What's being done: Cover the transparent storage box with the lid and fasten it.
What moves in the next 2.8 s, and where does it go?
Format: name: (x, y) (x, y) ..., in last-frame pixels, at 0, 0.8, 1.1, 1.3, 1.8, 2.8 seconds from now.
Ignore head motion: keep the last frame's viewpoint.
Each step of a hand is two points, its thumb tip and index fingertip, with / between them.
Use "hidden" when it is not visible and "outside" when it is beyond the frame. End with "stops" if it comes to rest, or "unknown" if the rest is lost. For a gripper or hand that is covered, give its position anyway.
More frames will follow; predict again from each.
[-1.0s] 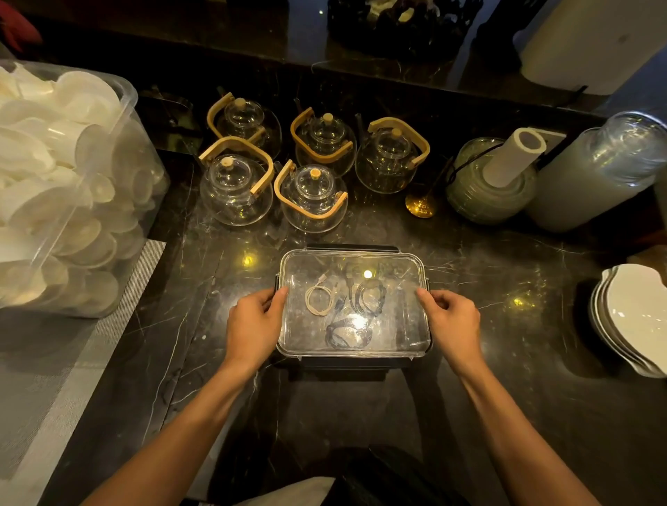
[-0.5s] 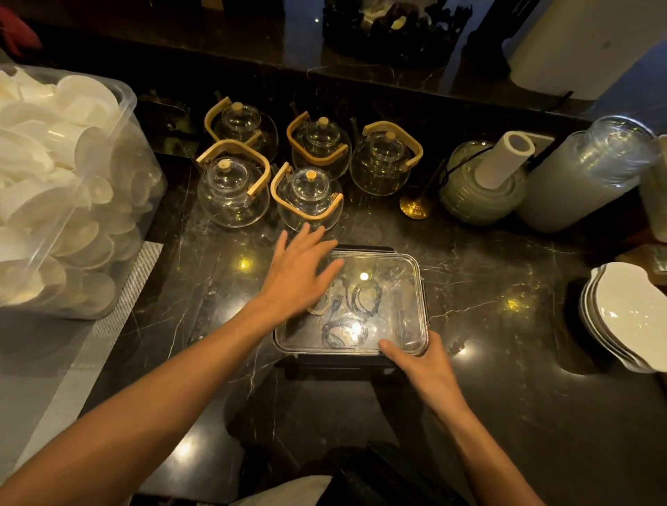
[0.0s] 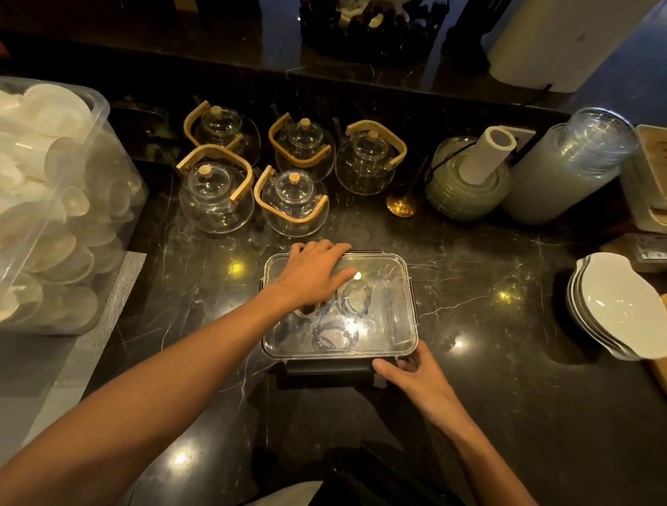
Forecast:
transparent box lid with black latches: (340, 306) (342, 294) (341, 293) (342, 293) (340, 293) (341, 287)
left hand: (354, 268)/(348, 244) (351, 256)/(336, 233) (351, 254)/(338, 235) (351, 254)/(337, 236) (351, 255)/(334, 238) (316, 302)/(297, 260)
right hand: (374, 368)/(391, 341) (372, 361)/(400, 321) (368, 359)/(411, 299) (371, 355)/(406, 295) (374, 355)/(406, 297) (374, 306)/(401, 269)

